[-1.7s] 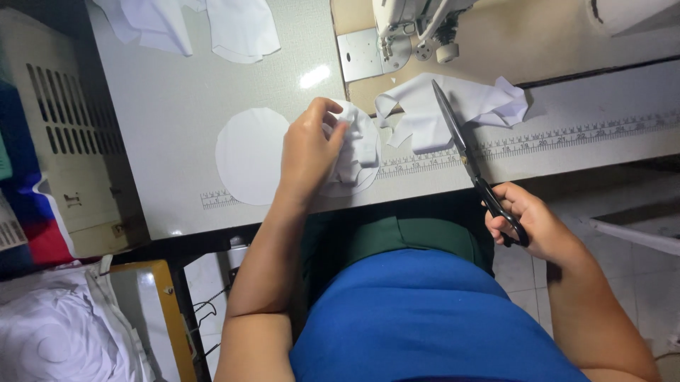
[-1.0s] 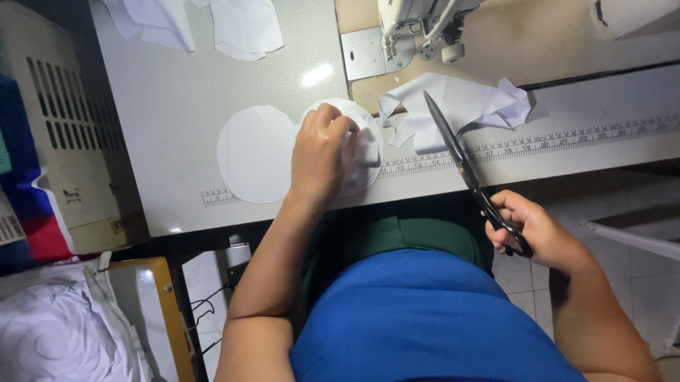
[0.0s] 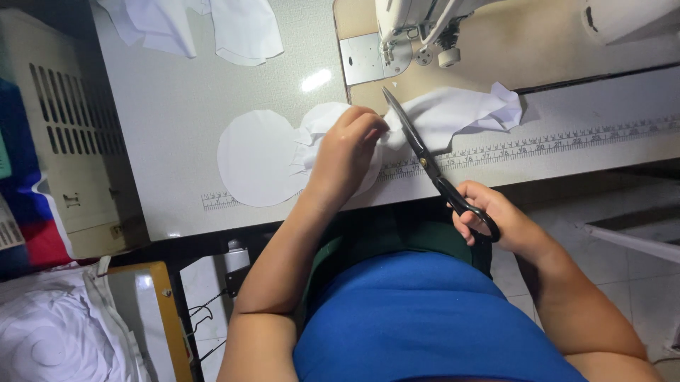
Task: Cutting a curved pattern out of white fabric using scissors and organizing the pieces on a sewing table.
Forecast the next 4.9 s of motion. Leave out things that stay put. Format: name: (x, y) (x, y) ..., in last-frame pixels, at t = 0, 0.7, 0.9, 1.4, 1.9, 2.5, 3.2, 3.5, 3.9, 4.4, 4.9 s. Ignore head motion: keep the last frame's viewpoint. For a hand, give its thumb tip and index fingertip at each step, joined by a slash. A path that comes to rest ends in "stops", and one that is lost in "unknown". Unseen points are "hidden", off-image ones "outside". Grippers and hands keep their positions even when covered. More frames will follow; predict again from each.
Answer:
black tailor scissors: (429, 164) (450, 169) (449, 169) (449, 169) (451, 170) (454, 181) (516, 186) (460, 200) (451, 179) (462, 172) (460, 171)
large white fabric scrap: (452, 115) (456, 114) (456, 114) (456, 114) (456, 114) (456, 114) (478, 104) (477, 103) (471, 104) stops
small white fabric snippet: (391, 127) (367, 131) (359, 130) (359, 130) hidden hidden hidden hidden hidden hidden hidden
small white fabric snippet: hidden hidden hidden hidden hidden hidden hidden hidden (415, 137) (375, 145) (365, 162)
left hand: (379, 131)/(384, 130) (357, 148)/(361, 150) (352, 145)/(361, 141) (322, 171)/(344, 155) (374, 153)/(367, 154) (392, 151)/(385, 142) (395, 130)/(399, 122) (404, 133)/(406, 121) (400, 136)/(402, 127) (358, 151)/(368, 142) (312, 177)/(312, 168)
right hand: (461, 217)/(453, 211) (473, 226)/(464, 210) (475, 227)/(465, 212) (472, 225)/(467, 215) (474, 229)/(470, 215) (496, 248)/(479, 229) (547, 259)/(518, 233) (520, 255)/(471, 245) (494, 233)/(470, 226) (483, 231)/(475, 219) (480, 231)/(477, 219)

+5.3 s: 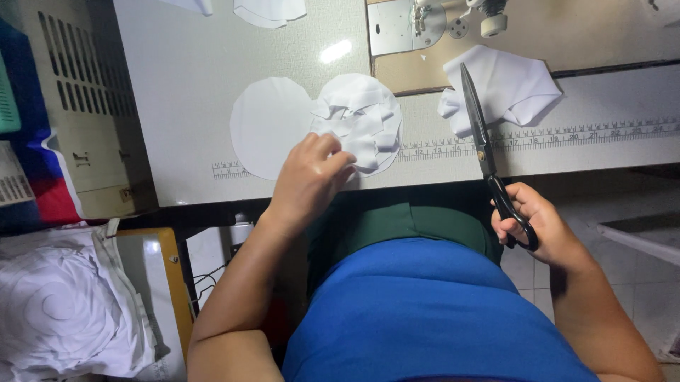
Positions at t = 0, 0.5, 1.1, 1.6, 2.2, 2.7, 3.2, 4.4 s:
black tailor scissors: (486, 157) (485, 158) (488, 161) (521, 179) (559, 181) (620, 200) (518, 190) (493, 169)
large white fabric scrap: (501, 88) (501, 88) (501, 88) (505, 89) (503, 93) (513, 131) (513, 133) (505, 132)
small white fabric snippet: hidden hidden hidden hidden hidden hidden (482, 109) (357, 140)
left hand: (350, 167)/(347, 160) (352, 166)/(345, 169) (381, 168)/(385, 160) (445, 100)/(438, 101) (465, 102)/(466, 92) (488, 97)/(508, 86) (461, 98)/(469, 97) (332, 137)/(341, 117)
right hand: (501, 222)/(498, 209) (502, 223)/(498, 210) (500, 226)/(500, 213) (544, 249)/(528, 232) (590, 261)/(567, 248) (656, 294)/(572, 244) (589, 254)/(497, 229) (513, 236)/(501, 218)

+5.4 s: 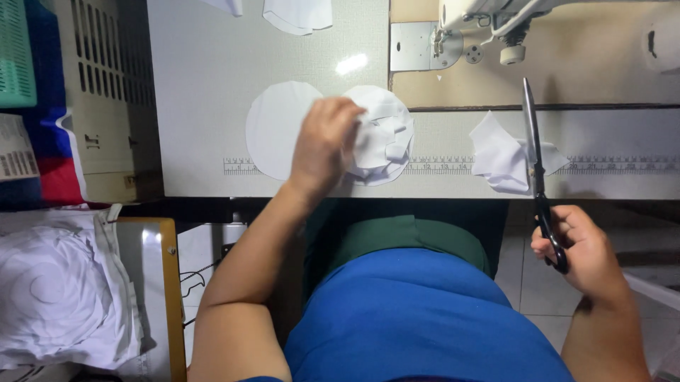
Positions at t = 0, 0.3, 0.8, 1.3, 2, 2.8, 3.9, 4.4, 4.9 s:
black tailor scissors: (539, 183) (569, 151) (591, 88) (587, 65) (577, 61) (605, 62) stops
double-circle white fabric cutout: (308, 127) (308, 127) (326, 135) (319, 134) (345, 135) (359, 132) (367, 129) stops
left hand: (364, 126)/(363, 110) (388, 159)/(377, 111) (262, 130)/(243, 118) (258, 129)/(249, 115) (305, 126)/(307, 92) (380, 155)/(400, 109) (378, 171)/(374, 172) (380, 173)/(375, 173) (386, 152)/(369, 109)
right hand: (534, 237)/(541, 220) (562, 216)/(586, 192) (568, 150)/(600, 145) (580, 128)/(602, 108) (576, 124)/(601, 95) (530, 139)/(530, 125) (401, 144)/(407, 144) (404, 150)/(409, 149) (395, 152)/(387, 122)

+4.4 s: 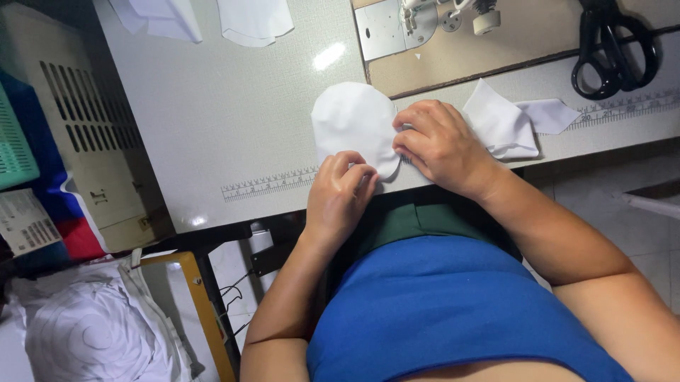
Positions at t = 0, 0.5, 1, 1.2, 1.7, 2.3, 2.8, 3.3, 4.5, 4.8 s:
double-circle white fabric cutout: (355, 129) (357, 132) (355, 129) (351, 129) (351, 135) (366, 151) (366, 145) stops
large white fabric scrap: (510, 122) (510, 122) (506, 116) (487, 119) outside stops
left hand: (375, 173)/(370, 174) (378, 148)/(351, 109) (374, 137)/(349, 91) (377, 136)/(353, 88) (360, 150)/(343, 108) (375, 125)/(377, 82) (398, 18)/outside (367, 17)/outside (349, 67)/(348, 39) (360, 157)/(351, 118)
right hand: (394, 145)/(400, 142) (386, 149)/(371, 119) (485, 148)/(481, 118) (509, 124)/(484, 122) (486, 63)/(474, 52) (390, 160)/(376, 142) (391, 162)/(375, 147) (391, 162)/(375, 147) (390, 166)/(374, 145) (403, 151)/(388, 129)

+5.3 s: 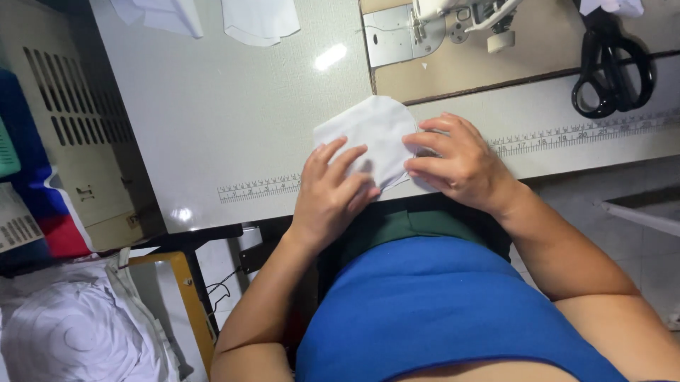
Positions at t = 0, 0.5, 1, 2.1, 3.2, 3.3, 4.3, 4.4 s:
double-circle white fabric cutout: (368, 144) (366, 144) (366, 146) (371, 148) (394, 93) (395, 94) (387, 68) (386, 67)
left hand: (382, 190)/(369, 179) (373, 183)/(367, 182) (375, 187)/(366, 187) (339, 122)/(336, 118) (410, 113)/(407, 56) (411, 113)/(407, 56) (389, 87)/(392, 24) (387, 85)/(391, 22)
right hand: (407, 174)/(408, 165) (404, 171)/(406, 165) (395, 179)/(402, 173) (387, 110)/(397, 107) (420, 111)/(419, 70) (421, 112)/(421, 69) (421, 102)/(422, 52) (419, 103)/(421, 51)

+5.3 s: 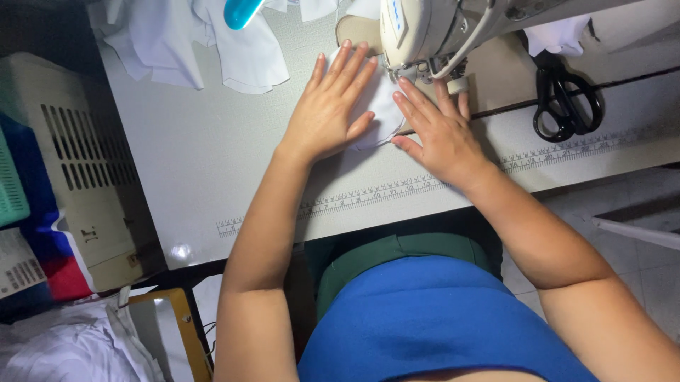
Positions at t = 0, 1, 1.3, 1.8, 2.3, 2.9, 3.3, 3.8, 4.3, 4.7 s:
left hand: (373, 116)/(376, 59) (370, 117)/(380, 65) (374, 114)/(367, 64) (377, 121)/(369, 72) (384, 144)/(373, 135) (391, 140)/(377, 131) (372, 113)/(367, 71) (372, 105)/(366, 60) stops
right hand: (393, 142)/(395, 94) (395, 138)/(395, 96) (396, 138)/(398, 97) (401, 136)/(403, 105) (412, 121)/(408, 105) (417, 116)/(408, 105) (394, 150)/(394, 115) (396, 150)/(398, 112) stops

